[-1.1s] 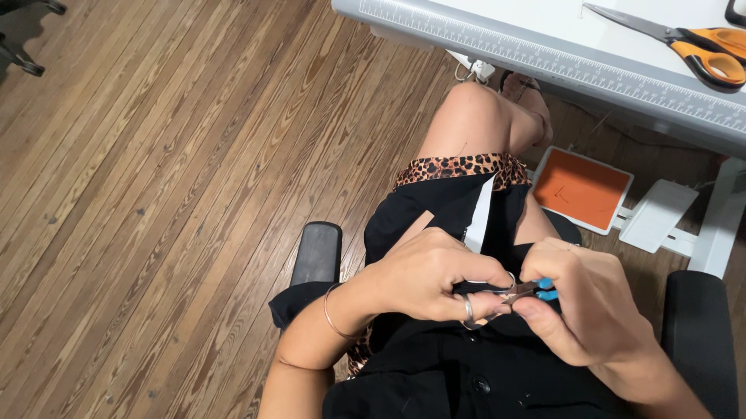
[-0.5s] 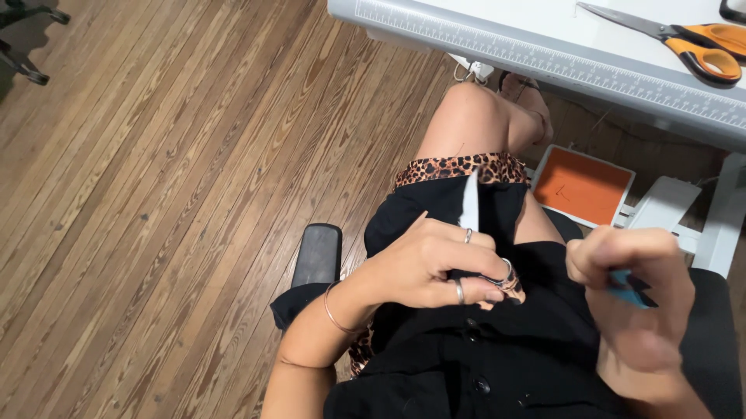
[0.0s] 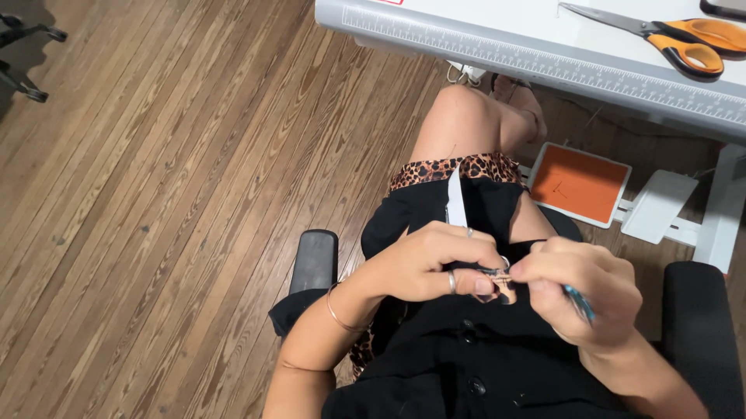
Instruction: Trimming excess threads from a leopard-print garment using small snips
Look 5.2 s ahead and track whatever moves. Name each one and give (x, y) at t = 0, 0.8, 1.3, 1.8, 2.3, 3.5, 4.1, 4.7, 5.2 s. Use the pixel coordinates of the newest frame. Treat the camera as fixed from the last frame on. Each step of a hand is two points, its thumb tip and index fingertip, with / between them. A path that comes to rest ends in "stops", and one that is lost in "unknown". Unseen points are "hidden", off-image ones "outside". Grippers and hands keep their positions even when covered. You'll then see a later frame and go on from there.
small blue thread snips: (578, 303) (641, 220) (521, 239) (550, 256) (544, 253) (564, 270) (613, 248) (616, 239) (625, 230)
black and leopard-print garment: (452, 214) (466, 248) (471, 249) (471, 258) (470, 259) (461, 252) (493, 259) stops
left hand: (490, 285)/(503, 287) (464, 251)/(469, 259) (459, 252)/(462, 252) (456, 253)/(452, 268) (461, 262)/(460, 268) (475, 261)/(467, 253) (478, 270)/(485, 269) (478, 269)/(482, 270) (479, 260)/(475, 268)
right hand: (532, 276)/(516, 276) (603, 198)/(583, 183) (492, 255)/(477, 241) (505, 272)/(525, 298) (494, 274)/(506, 271) (496, 279)/(510, 238) (563, 234)/(570, 269) (560, 224)/(587, 254) (572, 212)/(604, 248)

